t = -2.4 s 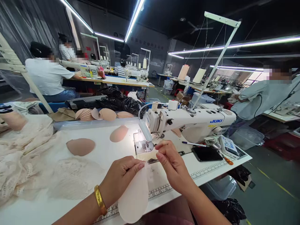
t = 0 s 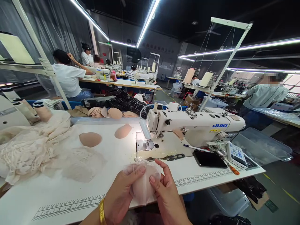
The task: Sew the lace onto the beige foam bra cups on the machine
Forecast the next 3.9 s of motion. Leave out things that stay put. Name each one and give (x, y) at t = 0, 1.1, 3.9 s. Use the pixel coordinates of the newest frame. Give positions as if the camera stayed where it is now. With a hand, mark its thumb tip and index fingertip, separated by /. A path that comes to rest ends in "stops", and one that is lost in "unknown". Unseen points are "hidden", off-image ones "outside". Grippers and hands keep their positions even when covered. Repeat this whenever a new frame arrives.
pale beige bra cup piece: (144, 184) (149, 156) (145, 144)
cream lace piece: (134, 170) (149, 173) (146, 157)
left hand: (147, 165)/(151, 165) (141, 162)/(143, 166) (137, 153)/(141, 153)
right hand: (152, 176)/(155, 160) (157, 150)/(149, 150) (159, 145)/(153, 143)

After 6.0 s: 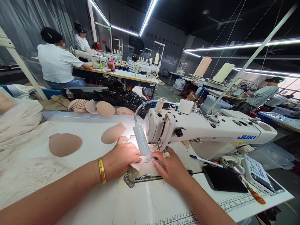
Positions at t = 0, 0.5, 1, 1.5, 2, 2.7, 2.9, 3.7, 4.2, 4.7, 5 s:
pale beige bra cup piece: (139, 157) (138, 158) (138, 157) (138, 156) (136, 151) (131, 143) (134, 140) stops
cream lace piece: (135, 147) (134, 147) (134, 146) (132, 141) (130, 140) (123, 139) (124, 137) stops
cream lace piece: (40, 176) (40, 176) (40, 176) (40, 176) (40, 176) (40, 176) (40, 176) (102, 222) outside outside outside
right hand: (155, 160)/(151, 157) (158, 155)/(154, 154) (159, 156)/(155, 155) (155, 163)/(150, 162) (155, 168)/(147, 171) (158, 158)/(151, 157) (161, 158)/(158, 158) (122, 190)/(123, 174) (121, 189)/(130, 195) (119, 180)/(124, 188) (121, 175)/(123, 182)

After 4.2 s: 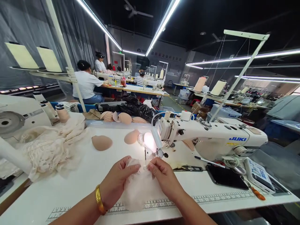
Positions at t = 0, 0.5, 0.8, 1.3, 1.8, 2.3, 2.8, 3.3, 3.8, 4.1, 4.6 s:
cream lace piece: (139, 186) (135, 191) (135, 190) (132, 198) (132, 198) (137, 155) (139, 152) (139, 151) (138, 151) (138, 148) (138, 147)
pale beige bra cup piece: hidden hidden (106, 144) (137, 173) (131, 192) (141, 163) (152, 159) (155, 159) (155, 158) (154, 154) (154, 153)
left hand: (143, 166)/(134, 170) (108, 144)/(109, 145) (112, 137)/(111, 139) (135, 165)/(131, 163) (141, 184)/(136, 177) (135, 169)/(135, 172) (150, 161)/(148, 167) (153, 162)/(155, 164) (153, 161)/(156, 164) (153, 159)/(158, 161) (154, 156)/(158, 157)
right hand: (149, 162)/(152, 171) (144, 162)/(146, 171) (145, 159)/(146, 167) (142, 169)/(145, 169) (150, 175)/(149, 178) (152, 164)/(149, 170) (162, 161)/(155, 164) (165, 163)/(159, 166) (165, 162)/(158, 161) (164, 160)/(158, 159) (165, 159)/(159, 158)

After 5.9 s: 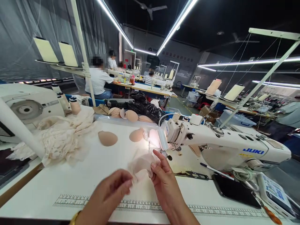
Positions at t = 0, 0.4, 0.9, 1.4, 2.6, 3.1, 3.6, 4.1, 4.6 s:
cream lace piece: (141, 164) (137, 165) (137, 169) (140, 162) (165, 187) (165, 186) (165, 176) (162, 169) (164, 163)
pale beige bra cup piece: (144, 164) (147, 184) (151, 180) (151, 179) (159, 162) (160, 162) (160, 157) (158, 151) (157, 148)
left hand: (131, 177)/(133, 179) (140, 163)/(141, 164) (146, 163)/(149, 165) (152, 165)/(156, 172) (151, 173)/(150, 174) (151, 171)/(151, 174) (151, 163)/(152, 166) (147, 158)/(151, 163) (154, 155)/(153, 162)
right hand: (153, 163)/(154, 151) (153, 189)/(156, 169) (156, 183)/(161, 165) (157, 192)/(164, 164) (170, 159)/(163, 159) (170, 160)/(163, 159) (171, 161)/(164, 159) (167, 168)/(163, 171) (173, 162)/(166, 161)

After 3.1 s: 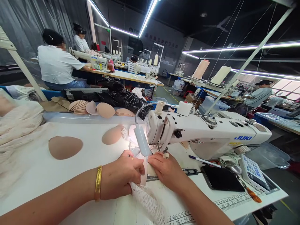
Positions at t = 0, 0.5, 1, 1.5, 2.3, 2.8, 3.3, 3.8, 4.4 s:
cream lace piece: (149, 202) (150, 186) (144, 179) (147, 169) (144, 163) (126, 139) (124, 137) stops
pale beige bra cup piece: (142, 169) (142, 162) (139, 155) (138, 150) (137, 148) (137, 153) (137, 150) stops
left hand: (131, 184)/(130, 189) (130, 172)/(132, 178) (125, 168)/(130, 175) (134, 161)/(133, 172) (137, 171)/(136, 169) (132, 181)/(136, 176) (129, 169)/(136, 171) (132, 162)/(138, 167) (129, 165)/(135, 168)
right hand: (156, 163)/(147, 163) (157, 163)/(147, 163) (151, 176)/(145, 182) (158, 165)/(150, 166) (160, 161)/(151, 157) (155, 165)/(148, 166) (156, 163)/(147, 161) (155, 160)/(147, 156) (159, 156)/(154, 156)

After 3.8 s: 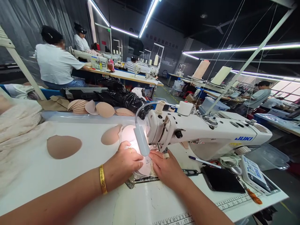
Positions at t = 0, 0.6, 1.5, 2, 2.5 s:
pale beige bra cup piece: (136, 149) (136, 149) (136, 148) (134, 143) (133, 138)
left hand: (131, 162)/(138, 168) (129, 165)/(134, 169) (132, 166)/(137, 170) (133, 167)/(135, 173) (134, 150)/(136, 155)
right hand: (155, 160)/(146, 156) (159, 156)/(154, 156) (158, 163)/(151, 163) (156, 167)/(148, 169) (154, 164)/(147, 162)

